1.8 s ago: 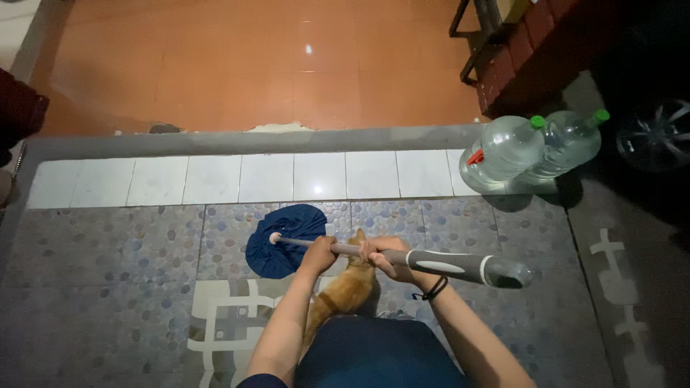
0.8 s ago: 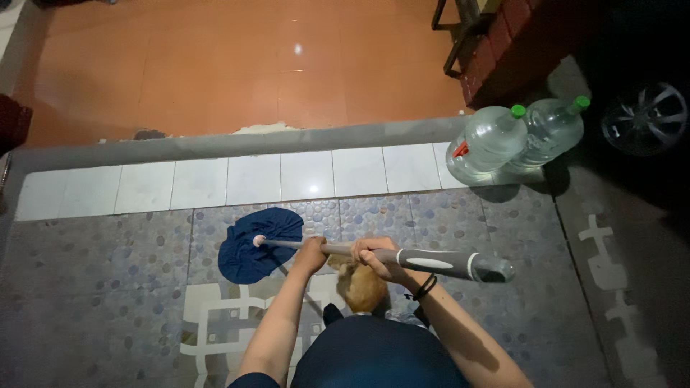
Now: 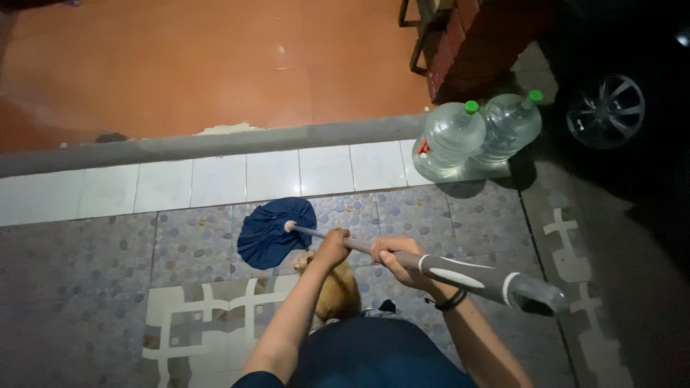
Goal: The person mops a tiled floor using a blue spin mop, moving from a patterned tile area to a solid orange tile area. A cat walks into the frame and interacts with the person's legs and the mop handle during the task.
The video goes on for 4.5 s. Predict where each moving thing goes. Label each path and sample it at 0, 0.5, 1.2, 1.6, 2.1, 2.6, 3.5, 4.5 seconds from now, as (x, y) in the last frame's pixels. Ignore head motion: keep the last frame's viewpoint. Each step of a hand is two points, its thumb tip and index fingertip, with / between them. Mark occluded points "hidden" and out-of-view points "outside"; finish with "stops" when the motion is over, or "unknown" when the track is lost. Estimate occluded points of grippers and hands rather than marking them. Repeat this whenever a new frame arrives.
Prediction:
spin mop with blue head and grey handle: (358, 246) (407, 244) (383, 239) (355, 229) (337, 218) (362, 206) (467, 203) (486, 201)
left hand: (349, 241)/(349, 239) (394, 240)/(392, 239) (367, 237)/(366, 235) (344, 228)/(341, 225) (329, 220)/(325, 216) (353, 211)/(350, 212) (447, 208)/(443, 209) (461, 208)/(457, 205)
right hand: (380, 254)/(383, 262) (442, 256)/(441, 264) (415, 244)/(415, 253) (382, 230)/(383, 238) (358, 212)/(361, 221) (388, 196)/(387, 208) (517, 194)/(515, 205) (544, 197)/(540, 207)

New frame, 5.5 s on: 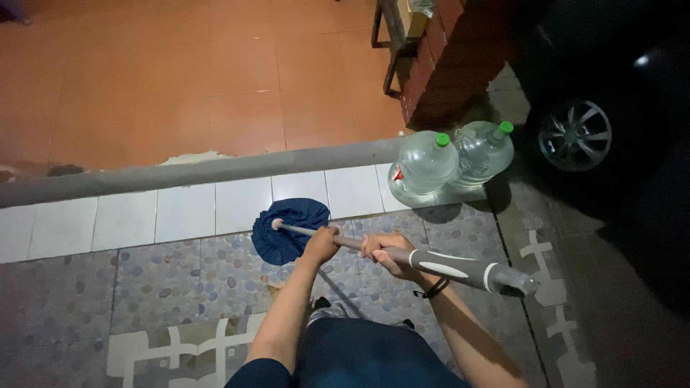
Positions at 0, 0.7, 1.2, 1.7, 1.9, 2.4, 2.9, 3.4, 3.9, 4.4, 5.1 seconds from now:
spin mop with blue head and grey handle: (348, 242) (314, 239) (331, 215) (383, 189) (405, 181) (429, 171) (402, 172) (352, 172) (319, 188) (295, 212) (300, 176)
left hand: (339, 240)/(337, 238) (306, 239)/(303, 235) (320, 223)/(319, 220) (363, 201)/(362, 200) (385, 192)/(382, 193) (407, 183)/(404, 184) (382, 186)/(378, 187) (340, 186)/(337, 189) (310, 204)/(307, 206) (288, 226)/(283, 225) (293, 198)/(291, 201)
right hand: (373, 252)/(378, 261) (333, 243)/(337, 251) (357, 208)/(362, 218) (416, 166)/(421, 179) (443, 159)/(444, 172) (475, 148)/(480, 159) (445, 148)/(448, 158) (380, 144)/(389, 151) (340, 157)/(349, 163) (312, 185)/(321, 181) (314, 133)/(325, 136)

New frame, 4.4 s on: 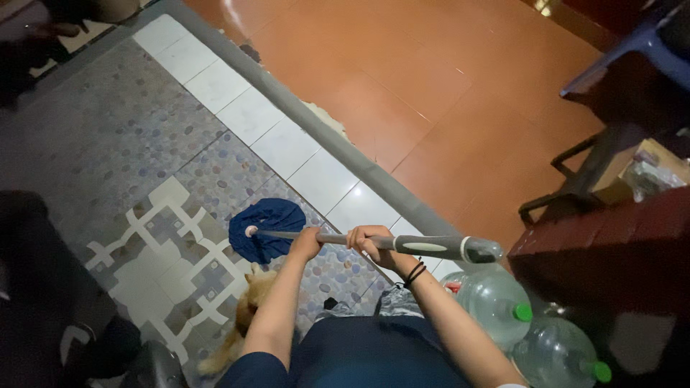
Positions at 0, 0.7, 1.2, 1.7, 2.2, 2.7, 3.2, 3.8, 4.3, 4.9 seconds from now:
spin mop with blue head and grey handle: (333, 239) (365, 218) (413, 200) (456, 189) (447, 190) (426, 186) (409, 169) (436, 147) (458, 125) (456, 106)
left hand: (324, 238)/(322, 232) (349, 222)/(346, 222) (388, 208)/(385, 209) (427, 199)/(424, 198) (423, 197)/(419, 199) (399, 196)/(396, 197) (385, 184)/(382, 184) (412, 160)/(412, 161) (432, 138)/(426, 142) (429, 130)/(426, 133)
right hand: (357, 243)/(367, 249) (403, 208)/(408, 218) (460, 186)/(464, 195) (519, 174)/(522, 183) (500, 179)/(502, 187) (474, 168)/(479, 177) (451, 147)/(459, 152) (480, 123)/(486, 133) (518, 97)/(524, 105) (512, 72)/(512, 60)

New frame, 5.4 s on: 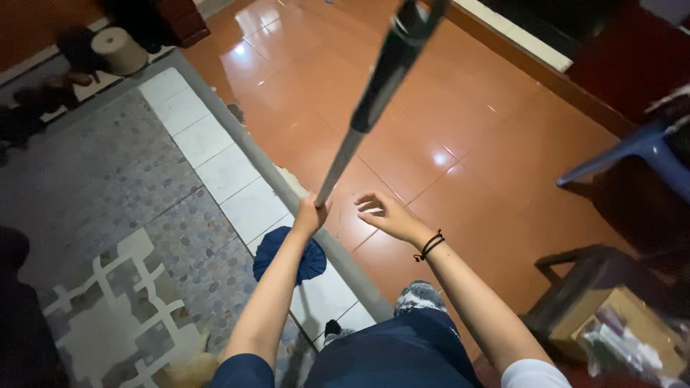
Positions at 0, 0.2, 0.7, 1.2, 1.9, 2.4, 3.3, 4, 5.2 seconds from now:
spin mop with blue head and grey handle: (328, 188) (316, 174) (348, 141) (381, 119) (371, 77) (377, 68) (382, 129) (349, 153) (356, 76)
left hand: (330, 200)/(325, 199) (324, 180)/(321, 184) (361, 136)/(354, 145) (412, 97)/(397, 105) (398, 50)/(398, 51) (412, 25)/(415, 22) (402, 112)/(396, 123) (378, 120)/(377, 131) (388, 26)/(382, 40)
right hand: (361, 217)/(360, 202) (369, 203)/(364, 191) (380, 180)/(369, 163) (385, 163)/(379, 153) (377, 144)/(373, 129) (372, 148)/(371, 144) (376, 165)/(369, 163) (371, 180)/(365, 176) (376, 152)/(365, 143)

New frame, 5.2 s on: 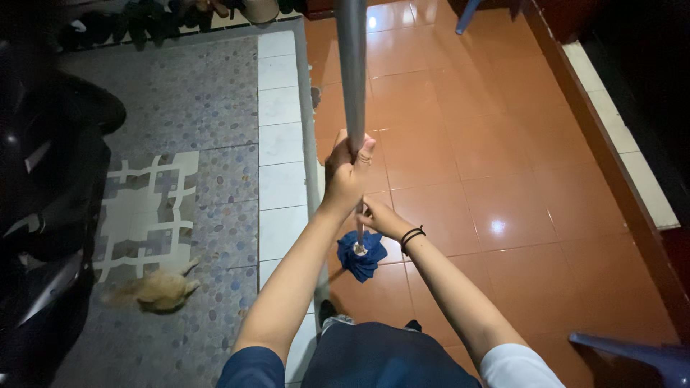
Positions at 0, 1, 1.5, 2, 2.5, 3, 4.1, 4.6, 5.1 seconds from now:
spin mop with blue head and grey handle: (356, 153) (395, 173) (374, 193) (308, 218) (306, 249) (315, 249) (415, 253) (450, 265) (447, 259)
left hand: (372, 141)/(368, 147) (417, 174)/(406, 183) (395, 191)/(381, 203) (328, 208)/(323, 224) (277, 229)/(278, 251) (284, 237)/(289, 256) (406, 247)/(405, 262) (453, 271)/(452, 282) (447, 258)/(444, 273)
right hand: (356, 218)/(354, 203) (381, 223)/(378, 213) (370, 235)/(367, 225) (337, 246)/(339, 242) (325, 259)/(329, 249) (338, 257)/(341, 250) (424, 257)/(427, 251) (455, 265)/(457, 258) (453, 261)/(453, 253)

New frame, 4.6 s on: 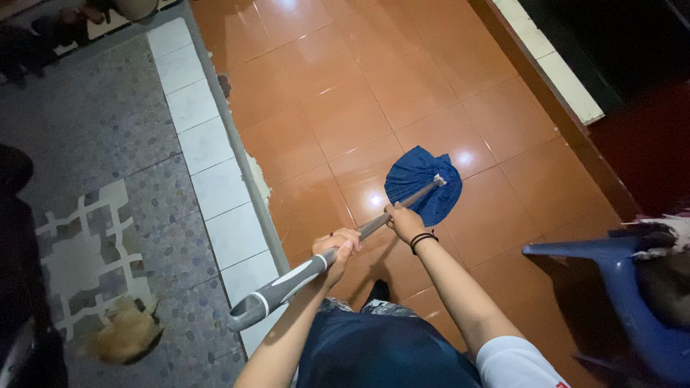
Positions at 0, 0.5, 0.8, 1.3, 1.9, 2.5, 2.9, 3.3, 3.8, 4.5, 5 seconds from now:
spin mop with blue head and grey handle: (370, 227) (367, 222) (361, 219) (357, 218) (369, 226) (378, 234) (377, 225) (395, 195) (435, 171) (475, 218) (476, 229)
left hand: (350, 240)/(353, 251) (344, 229)/(345, 245) (335, 221)/(334, 235) (327, 213)/(323, 228) (340, 213)/(335, 230) (352, 219)/(343, 235) (352, 203)/(344, 221) (382, 159)/(372, 178) (437, 126)/(422, 137) (485, 182)/(471, 192) (486, 195)/(471, 202)
right hand: (389, 221)/(389, 213) (387, 218)/(386, 210) (382, 216)/(382, 209) (377, 221)/(380, 218) (389, 232)/(393, 231) (396, 241)/(401, 240) (395, 236)/(401, 234) (408, 214)/(412, 214) (433, 199)/(439, 198) (472, 244)/(478, 242) (472, 253)/(477, 251)

